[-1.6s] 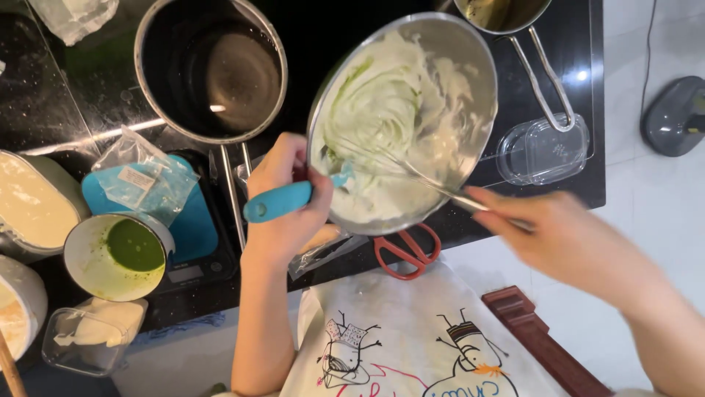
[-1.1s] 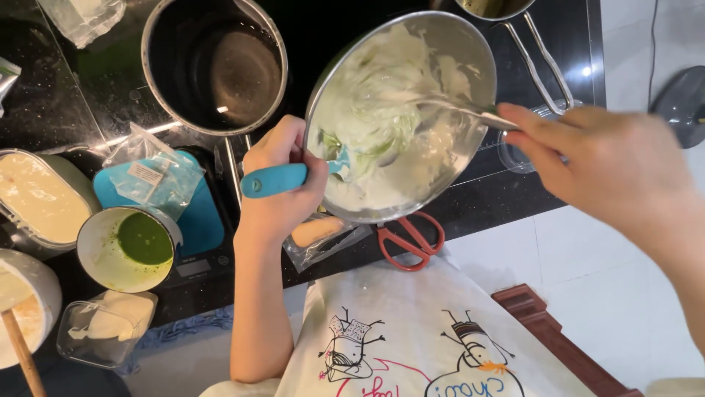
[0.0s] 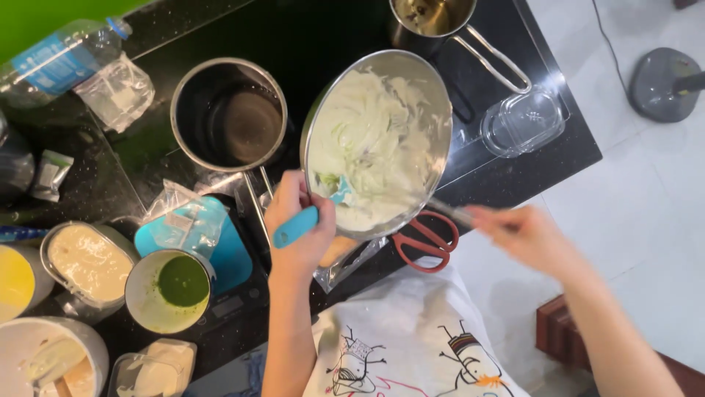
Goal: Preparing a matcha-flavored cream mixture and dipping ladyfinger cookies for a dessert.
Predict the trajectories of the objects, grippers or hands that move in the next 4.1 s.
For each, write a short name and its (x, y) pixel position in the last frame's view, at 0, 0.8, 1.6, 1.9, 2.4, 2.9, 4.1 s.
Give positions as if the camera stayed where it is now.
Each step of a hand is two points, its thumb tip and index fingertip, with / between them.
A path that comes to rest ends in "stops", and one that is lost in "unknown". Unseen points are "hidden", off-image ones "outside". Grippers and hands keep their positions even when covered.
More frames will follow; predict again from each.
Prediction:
large steel mixing bowl of cream: (377, 143) (360, 138) (363, 125) (369, 125) (366, 124) (367, 137) (374, 125)
steel whisk: (427, 202) (409, 182) (439, 181) (443, 180) (399, 194) (435, 98) (435, 199)
teal silicone spatula: (314, 214) (301, 219) (305, 215) (301, 215) (299, 211) (290, 211) (308, 207)
left hand: (319, 191)/(309, 186) (308, 201)/(300, 196) (310, 195)/(299, 187) (309, 190)/(302, 182) (305, 188)/(300, 184) (301, 185)/(295, 183) (314, 186)/(304, 180)
right hand: (483, 227)/(474, 218) (438, 212)/(437, 203) (500, 201)/(499, 220) (489, 203)/(481, 190) (461, 207)/(452, 192) (492, 126)/(481, 104) (498, 216)/(490, 210)

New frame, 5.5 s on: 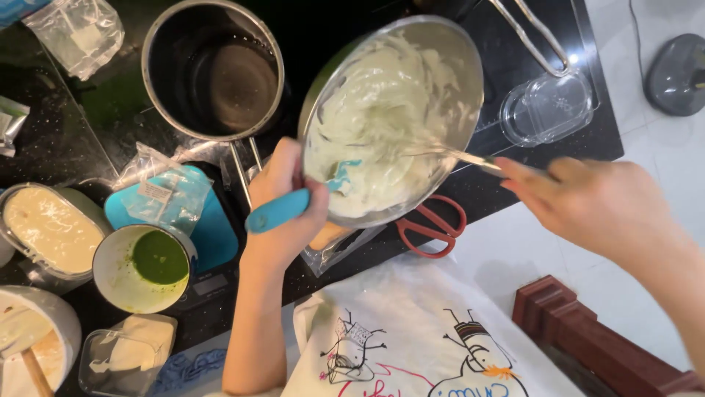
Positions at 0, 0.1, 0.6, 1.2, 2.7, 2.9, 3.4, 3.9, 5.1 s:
large steel mixing bowl of cream: (392, 120) (392, 115) (385, 104) (375, 104) (381, 126) (371, 129) (372, 124) (375, 119) (367, 134)
steel whisk: (463, 157) (446, 160) (432, 188) (435, 162) (448, 212) (416, 211) (471, 170) (425, 196) (425, 219)
teal silicone spatula: (305, 198) (309, 192) (305, 195) (294, 192) (297, 153) (290, 176) (291, 171) (291, 155) (291, 177)
left hand: (311, 174)/(299, 170) (316, 172)/(304, 163) (314, 173)/(302, 166) (301, 166)/(292, 165) (307, 111)/(299, 120) (296, 130)/(292, 138) (293, 134)/(286, 143) (300, 122)/(302, 91) (294, 144)/(288, 140)
right hand: (518, 187)/(500, 167) (520, 176)/(486, 151) (491, 217)/(468, 233) (471, 184)/(473, 165) (486, 250)/(479, 233) (482, 246)/(478, 233) (512, 214)/(515, 194) (475, 220)/(472, 197) (477, 250)/(471, 236)

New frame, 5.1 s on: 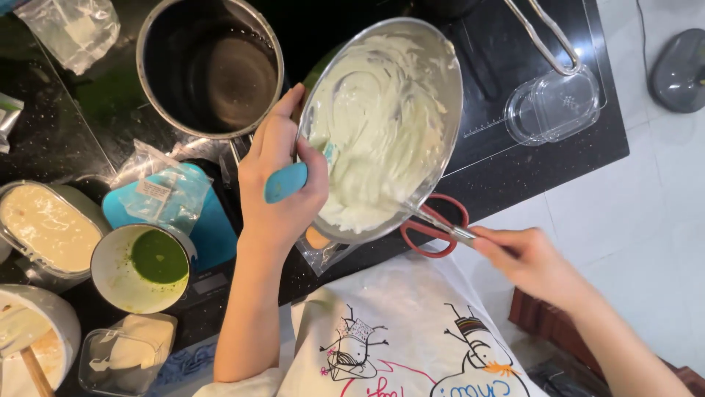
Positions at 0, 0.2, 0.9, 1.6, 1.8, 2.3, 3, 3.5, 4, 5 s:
large steel mixing bowl of cream: (378, 130) (380, 135) (386, 136) (389, 127) (383, 130) (381, 127) (371, 120) (370, 100) (418, 106) (418, 106)
steel whisk: (430, 217) (430, 230) (458, 218) (454, 166) (467, 161) (470, 146) (466, 148) (460, 158) (492, 36) (492, 36)
teal silicone spatula: (301, 173) (305, 178) (310, 176) (325, 181) (315, 179) (300, 176) (292, 171) (311, 187) (317, 202) (384, 170)
small white bowl of matcha paste: (142, 268) (142, 268) (142, 268) (142, 268) (142, 268) (142, 268) (142, 268) (142, 268) (142, 268) (170, 259)
left hand: (303, 140)/(298, 136) (308, 140)/(304, 132) (316, 144)/(310, 139) (329, 148)/(322, 151) (323, 146)/(314, 147) (312, 147)/(305, 147) (300, 145)/(295, 153) (308, 161)/(302, 182) (314, 220)/(276, 201) (210, 283)/(84, 278)
right hand: (482, 248)/(475, 234) (484, 246)/(477, 237) (504, 238)/(498, 236) (486, 196)/(486, 185) (509, 176)/(511, 163) (516, 155)/(514, 145) (504, 159)/(509, 148) (535, 168)/(509, 150) (537, 131)/(557, 86) (382, 191)/(379, 172)

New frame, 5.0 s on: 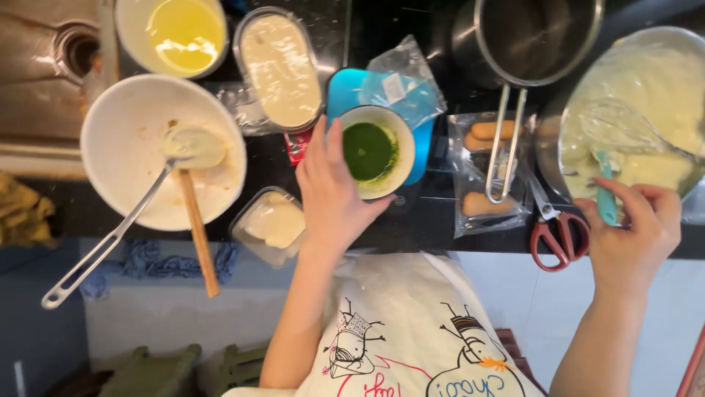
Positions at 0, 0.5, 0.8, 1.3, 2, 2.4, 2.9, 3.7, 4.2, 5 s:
teal silicone spatula: (606, 190) (696, 231) outside outside outside outside outside outside outside outside
small white bowl of matcha paste: (371, 152) (352, 164) (465, 201) (651, 185) (663, 166) (670, 157) (683, 157) outside outside outside
left hand: (391, 197)/(334, 121) (392, 202)/(323, 144) (508, 239)/(525, 181) (635, 238)/outside (644, 217)/outside (649, 205)/outside (647, 206)/outside (675, 219)/outside (679, 219)/outside (664, 202)/outside
right hand: (578, 205)/(601, 189) outside outside outside outside outside unknown

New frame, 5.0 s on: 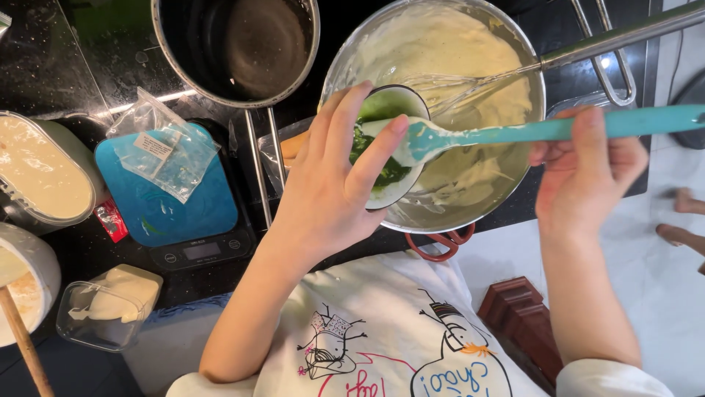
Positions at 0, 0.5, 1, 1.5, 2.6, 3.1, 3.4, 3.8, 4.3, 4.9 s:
steel whisk: (540, 65) (540, 65) (540, 65) (540, 65) (540, 65) (540, 65) (540, 65) (540, 65) (540, 65) (548, 142)
teal silicone spatula: (534, 131) (502, 137) (583, 143) (566, 185) (555, 156) (503, 153) (495, 172) (506, 192) (387, 200) (325, 130)
small white bowl of matcha paste: (380, 147) (387, 142) (384, 138) (379, 139) (210, 230) (100, 240) (109, 223) (123, 203) stops
left hand: (396, 193)/(406, 117) (400, 191)/(402, 110) (387, 197)/(384, 101) (379, 190)/(385, 110) (287, 253)/(105, 244) (188, 239)/(13, 263) (190, 225)/(36, 244) (201, 285)/outside (418, 217)/(429, 202) (296, 149)/(320, 115)
right hand: (595, 118)/(569, 128) (561, 111)/(542, 123) (691, 134)/(682, 143) (670, 208)/(646, 204) (643, 168)/(617, 175) (579, 182)/(559, 175) (549, 206)/(540, 194) (525, 205)/(537, 192) (505, 193)/(512, 162) (564, 125)/(575, 140)

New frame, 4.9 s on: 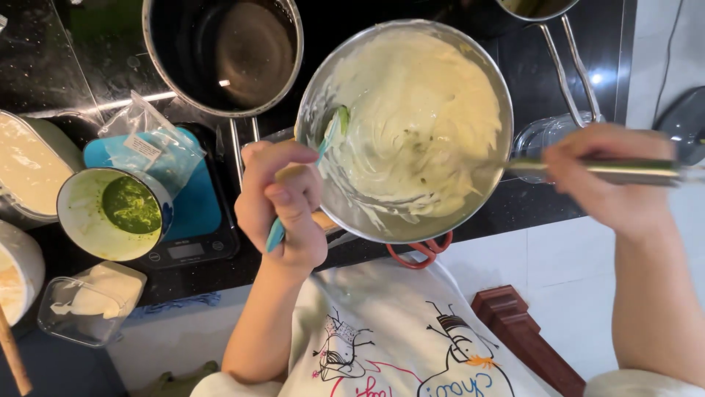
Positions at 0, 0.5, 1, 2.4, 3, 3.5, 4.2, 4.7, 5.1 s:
steel whisk: (529, 168) (525, 197) (496, 215) (483, 196) (497, 176) (525, 177) (470, 118) (470, 118) hidden
teal silicone spatula: (311, 171) (309, 158) (312, 156) (313, 162) (303, 144) (298, 158) (247, 197) (160, 224) (160, 224)
left hand: (282, 193)/(307, 154) (289, 177)/(311, 145) (295, 168)/(317, 139) (237, 177)/(273, 149) (244, 178)/(275, 139) (247, 174)/(274, 146) (276, 215)/(220, 200) (156, 371)/(110, 396) outside
right hand: (537, 159)/(547, 173) (524, 185)/(540, 195) (510, 193)/(527, 204) (508, 182)/(524, 201) (523, 165)/(536, 183) (548, 176)/(557, 191) (546, 157)/(532, 154) (306, 307)/(305, 294) (102, 377)/(38, 377)

